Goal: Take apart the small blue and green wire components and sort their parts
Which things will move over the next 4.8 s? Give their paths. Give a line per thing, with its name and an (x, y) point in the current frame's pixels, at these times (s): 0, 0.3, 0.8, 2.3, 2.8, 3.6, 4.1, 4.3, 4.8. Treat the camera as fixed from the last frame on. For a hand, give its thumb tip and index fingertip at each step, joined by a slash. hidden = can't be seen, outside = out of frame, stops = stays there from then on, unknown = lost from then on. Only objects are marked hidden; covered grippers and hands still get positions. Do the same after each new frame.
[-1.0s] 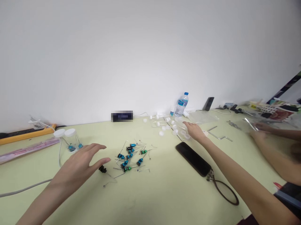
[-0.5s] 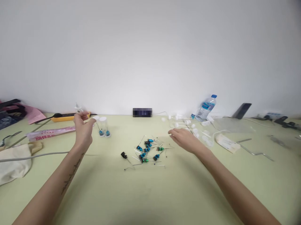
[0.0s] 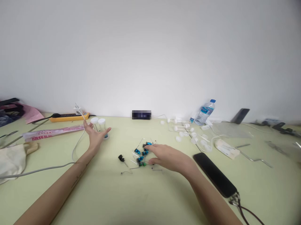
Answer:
pair of clear plastic tubes with white caps: (100, 128) (101, 127) (138, 151) (130, 143) (132, 143) (128, 142) (125, 142) (125, 142) (132, 142)
white tube cap: (102, 121) (101, 125) (146, 140) (200, 122) hidden hidden hidden hidden hidden
blue wire component: (106, 135) hidden hidden hidden hidden (141, 139) (140, 148) (140, 149) hidden
left hand: (109, 129)/(89, 121) (110, 131)/(104, 125) (128, 153)/(130, 151) (128, 152)/(129, 145) (126, 148)/(133, 139) (119, 147)/(128, 142) (117, 141)/(124, 141) (118, 140)/(124, 140) (124, 143)/(131, 139)
right hand: (149, 161)/(145, 151) (149, 153)/(145, 146) (143, 142)/(142, 137) (200, 125)/(199, 119) (147, 149)/(139, 140) (153, 133)/(151, 139) (151, 146)/(150, 151) (151, 148)/(153, 152) (135, 155)/(130, 149)

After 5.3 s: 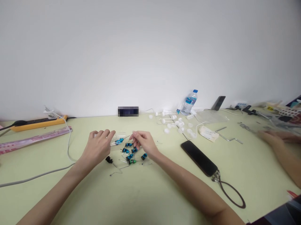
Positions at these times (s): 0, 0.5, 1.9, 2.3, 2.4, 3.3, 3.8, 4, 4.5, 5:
pair of clear plastic tubes with white caps: (113, 139) (95, 135) hidden (192, 120) hidden hidden hidden hidden hidden hidden
blue wire component: (119, 141) (128, 145) hidden hidden hidden hidden hidden hidden hidden hidden
pile of blue and green wire components: (132, 153) (132, 153) (132, 153) (132, 153) (132, 153) (132, 153) (132, 156) (124, 154) (110, 156) (111, 150)
blue wire component body: hidden hidden (122, 147) (122, 147) (122, 147) (120, 149) (110, 174) (113, 177) (115, 181) (115, 171)
left hand: (104, 141)/(114, 135) (100, 141)/(116, 137) (136, 168)/(140, 157) (142, 190)/(148, 168) (141, 190)/(147, 170) (123, 150)/(124, 149) (109, 174)/(109, 171) (111, 176)/(112, 171) (115, 180)/(116, 176) (113, 170)/(114, 165)
right hand: (134, 132)/(130, 140) (137, 142)/(135, 148) (177, 118)/(178, 111) (191, 121)/(193, 114) (189, 125)/(192, 117) (148, 163)/(140, 160) (132, 171)/(133, 148) (121, 169)/(122, 148) (115, 161)/(116, 144) (123, 140)/(124, 134)

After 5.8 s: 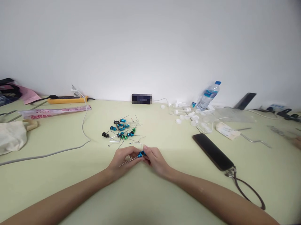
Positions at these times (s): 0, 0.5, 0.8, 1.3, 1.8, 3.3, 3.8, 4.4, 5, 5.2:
blue wire component body: (141, 154) (140, 153) (139, 152) (139, 148) (140, 148) (138, 146) (135, 142) (135, 143) (137, 145) (137, 144)
small black knob: hidden hidden hidden (141, 148) (143, 148) (141, 147) (139, 142) (140, 142) (142, 145) (142, 145)
left hand: (142, 157)/(142, 155) (141, 157)/(142, 154) (140, 155)/(139, 153) (138, 148)/(134, 149) (139, 149)/(136, 150) (137, 145)/(134, 146) stops
right hand: (145, 145)/(150, 160) (144, 148)/(147, 160) (144, 148)/(145, 159) (140, 153)/(138, 151) (144, 146)/(140, 153) (142, 148)/(143, 139) (141, 150)/(143, 140) (139, 151)/(144, 138) (141, 149)/(145, 137) (144, 146)/(145, 137)

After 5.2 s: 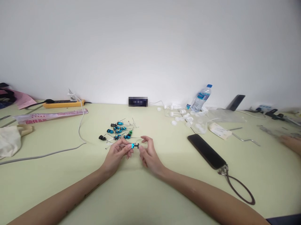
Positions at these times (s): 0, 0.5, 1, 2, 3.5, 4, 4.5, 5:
blue wire component body: (133, 146) (135, 148) (131, 147) (132, 148) (130, 147) (120, 136) (112, 140) (122, 147)
small black knob: (138, 146) (139, 148) (148, 141) (162, 130) stops
thin metal needle: hidden hidden (137, 141) (136, 139) (151, 134) (142, 146) (133, 160) (133, 160)
left hand: (132, 144)/(130, 147) (134, 147)/(132, 149) (131, 142)/(129, 147) (136, 152)/(133, 147) (133, 147)/(131, 145) (124, 137)/(122, 137) (115, 142)/(113, 140) (123, 149)/(124, 146)
right hand: (140, 147)/(141, 139) (142, 145)/(138, 148) (143, 143)/(141, 144) (140, 145)/(139, 143) (148, 136)/(148, 139) (141, 150)/(140, 153) (135, 149)/(135, 150) (141, 146)/(138, 148)

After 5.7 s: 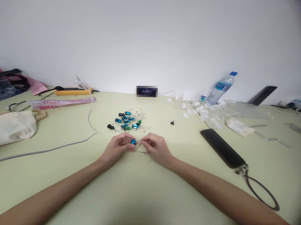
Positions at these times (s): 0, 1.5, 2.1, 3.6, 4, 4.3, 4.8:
blue wire component body: (134, 142) (127, 141) hidden (141, 133) stops
thin silver metal tube: (139, 141) hidden (140, 138) (150, 132) stops
round white plastic cap: (186, 116) (189, 113) (150, 152) (151, 149) stops
left hand: (136, 144)/(135, 140) (129, 135)/(131, 138) (135, 138)/(136, 141) (146, 133)/(147, 136) stops
right hand: (142, 142)/(141, 145) (185, 119)/(184, 119) (151, 137)/(150, 151) (156, 132)/(152, 134) (154, 133)/(152, 137) (158, 129)/(153, 136) (158, 129)/(152, 140)

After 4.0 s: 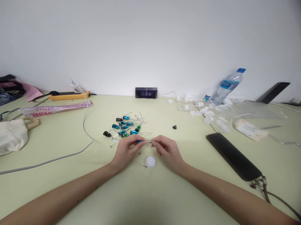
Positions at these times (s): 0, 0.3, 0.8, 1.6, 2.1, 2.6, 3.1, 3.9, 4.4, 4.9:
right hand: (154, 142)/(151, 147) (158, 137)/(153, 145) (158, 137)/(152, 150) (153, 143)/(150, 145) (153, 142)/(152, 148) (156, 138)/(156, 154) (155, 142)/(150, 145) (154, 140)/(153, 150) (158, 136)/(154, 151) (158, 137)/(157, 145)

